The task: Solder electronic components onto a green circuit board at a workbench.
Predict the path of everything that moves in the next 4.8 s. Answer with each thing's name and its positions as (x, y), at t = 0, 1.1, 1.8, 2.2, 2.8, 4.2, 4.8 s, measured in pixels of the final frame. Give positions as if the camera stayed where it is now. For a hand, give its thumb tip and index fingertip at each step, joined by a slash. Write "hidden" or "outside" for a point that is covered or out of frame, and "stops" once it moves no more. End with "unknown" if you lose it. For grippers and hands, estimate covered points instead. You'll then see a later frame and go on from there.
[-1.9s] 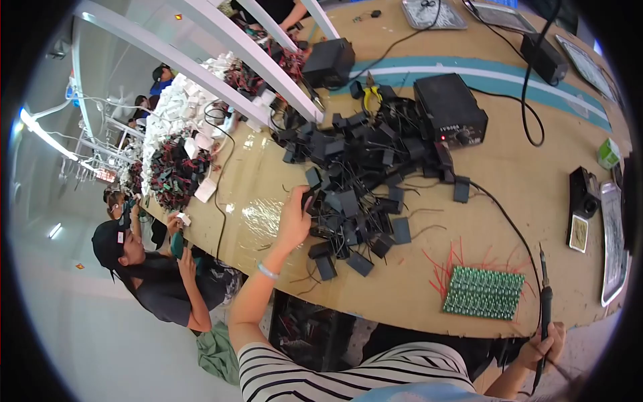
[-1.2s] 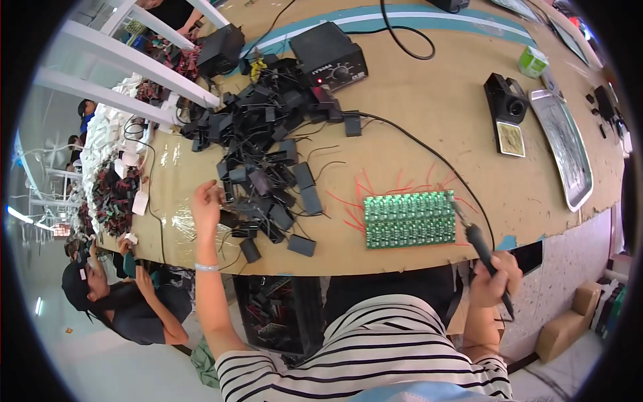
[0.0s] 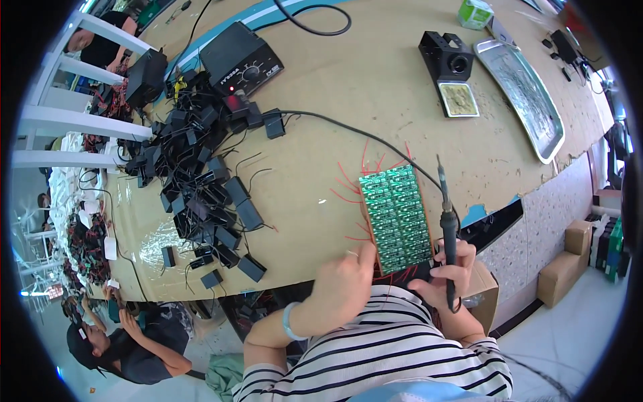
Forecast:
black soldering iron: (448, 229) (410, 245) (383, 239) (396, 238) (430, 198) (409, 233) (385, 246)
green circuit board panel with red wires: (396, 219) (367, 202) stops
left hand: (361, 265)/(365, 256) (308, 218)/(309, 212) (317, 220)/(315, 216) (317, 220)/(315, 218) (315, 218)/(313, 216) (312, 240)/(314, 224) (321, 226)/(319, 223)
right hand: (404, 288)/(433, 270) (433, 263)/(426, 250) (400, 245)/(393, 240) (420, 254)/(415, 245) (453, 231)/(443, 213) (437, 261)/(426, 246) (410, 259)/(403, 252)

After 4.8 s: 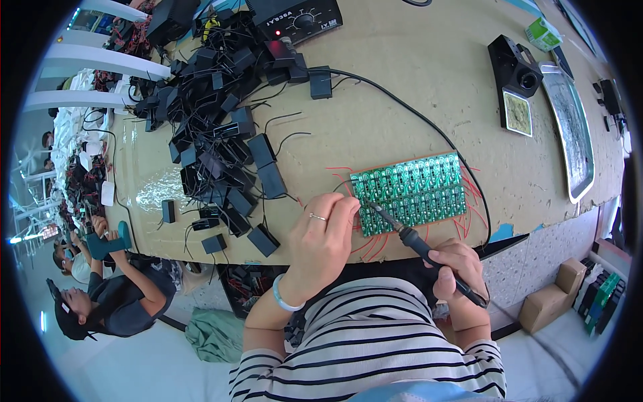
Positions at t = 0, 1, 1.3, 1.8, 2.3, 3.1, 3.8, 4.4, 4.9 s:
black soldering iron: (416, 243) (436, 249) (435, 249) (443, 253) (431, 250) (410, 247) (438, 248) stops
left hand: (352, 207)/(352, 203) (352, 208)/(352, 201) (351, 208)/(353, 202) (347, 210)/(346, 196) (345, 220)/(355, 203) (357, 207)/(356, 203) (356, 205)/(354, 203) (354, 211)/(351, 201) (277, 218)/(255, 205)
right hand: (438, 263)/(433, 254) (458, 275)/(452, 263) (459, 277)/(452, 263) (468, 284)/(462, 266) (459, 278)/(452, 264) (428, 268)/(423, 259) (455, 278)/(451, 264) (463, 281)/(456, 265) (463, 281)/(457, 263)

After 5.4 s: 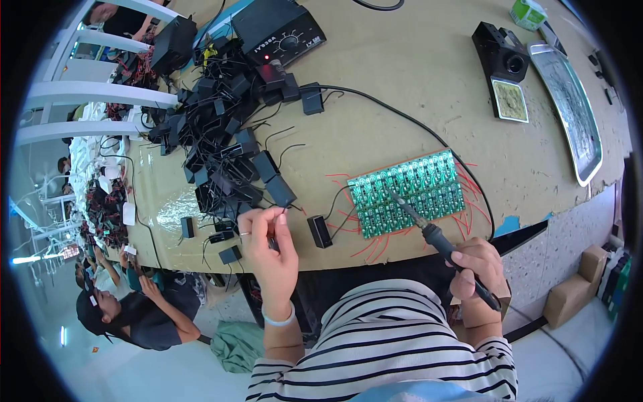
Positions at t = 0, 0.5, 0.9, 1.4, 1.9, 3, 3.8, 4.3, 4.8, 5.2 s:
black soldering iron: (439, 241) (421, 227) (414, 226) (435, 235) (437, 238) (431, 258) (427, 246) (420, 245) (434, 254) (439, 250)
black box capacitor with leads: (272, 241) (304, 191) (305, 194) (307, 193) (307, 190) hidden (302, 203) (309, 207) stops
left hand: (278, 215)/(278, 210) (354, 193)/(356, 185) (356, 193)/(357, 185) (358, 193)/(358, 186) (356, 193)/(358, 186) (344, 204)/(352, 195) (354, 204)/(359, 195) (362, 209)/(364, 200) stops
right hand: (460, 265)/(455, 254) (441, 247)/(436, 237) (433, 250)/(428, 239) (448, 267)/(445, 251) (454, 269)/(450, 256) (436, 270)/(437, 261) (446, 268)/(441, 258) (438, 267)/(433, 257) (440, 286)/(440, 270) (451, 278)/(450, 266)

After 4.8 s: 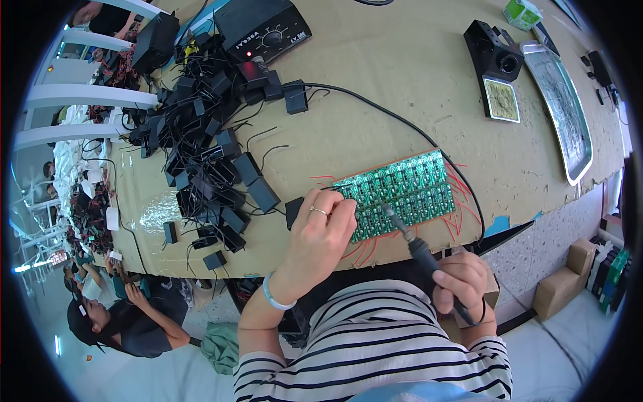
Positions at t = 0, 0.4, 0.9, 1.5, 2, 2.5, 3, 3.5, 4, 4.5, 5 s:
black soldering iron: (423, 256) (428, 252) (436, 251) (423, 233) (412, 231) (410, 232) (435, 235) (437, 238) (422, 247) (414, 250) (430, 260)
black box capacitor with leads: (248, 168) (248, 168) (248, 168) (300, 164) (302, 165) hidden hidden hidden hidden (311, 164) (313, 167)
left hand: (347, 212)/(351, 204) (348, 214)/(353, 204) (347, 208)/(344, 193) (341, 179)/(345, 172) (347, 180)/(348, 178) unknown
right hand: (431, 288)/(430, 273) (441, 280)/(440, 268) (448, 287)/(448, 267) (442, 255)/(437, 245) (430, 253)/(425, 243) (427, 257)/(422, 246) (447, 264)/(447, 252) (452, 268)/(451, 255) (441, 275)/(437, 261) (428, 275)/(425, 265) (432, 297)/(438, 275)

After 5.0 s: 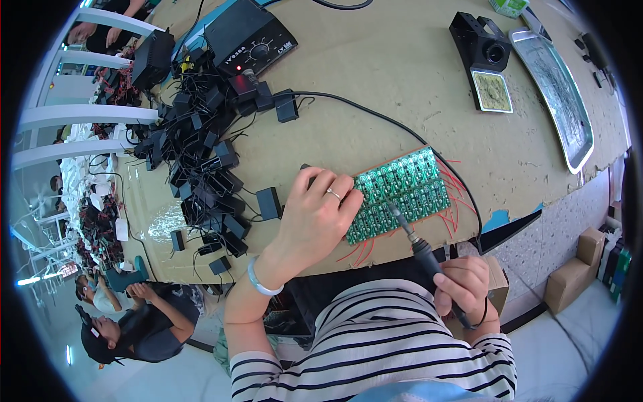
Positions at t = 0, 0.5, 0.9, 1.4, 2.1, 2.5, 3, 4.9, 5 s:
black soldering iron: (426, 258) (426, 255) (407, 254) (407, 254) (431, 260) (436, 259) (438, 255) (444, 238) (439, 240)
black box capacitor with leads: (268, 203) (268, 203) (268, 203) (268, 203) (268, 203) (268, 203) (268, 203) (301, 176) hidden
left hand: (347, 206)/(349, 197) (344, 205)/(349, 196) (346, 203)/(349, 197) (348, 204)/(348, 200) (346, 205)/(349, 199) (345, 203)/(348, 197) (261, 185)/(228, 171) (346, 195)/(348, 187) (344, 195)/(348, 185)
right hand: (430, 295)/(435, 273) (438, 281)/(438, 266) (423, 277)/(416, 266) (419, 281)/(417, 267) (433, 306)/(441, 278) (447, 293)/(447, 276) (447, 288)/(450, 270) (455, 273)/(455, 256) (453, 272)/(452, 256)

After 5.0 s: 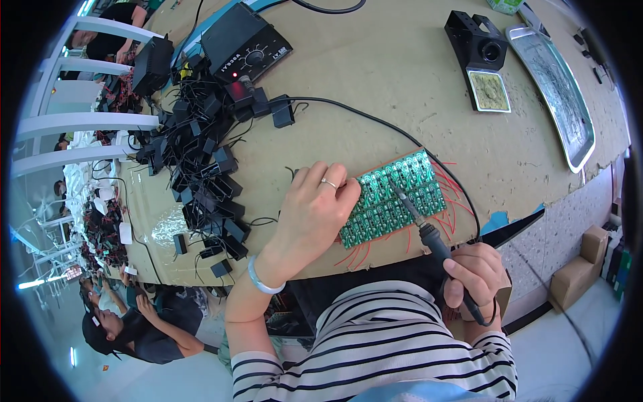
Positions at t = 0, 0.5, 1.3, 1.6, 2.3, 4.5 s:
black soldering iron: (435, 243) (434, 242) (425, 250) (417, 248) (431, 259) (419, 231)
left hand: (340, 199)/(344, 189) (317, 187)/(316, 170) (343, 205)/(356, 195) (352, 212)/(358, 197) (357, 210)/(362, 199) (359, 174)/(362, 171)
right hand: (449, 275)/(448, 259) (452, 272)/(449, 259) (442, 274)/(438, 264) (436, 271)/(428, 260) (436, 296)/(438, 277) (438, 255)/(431, 244)

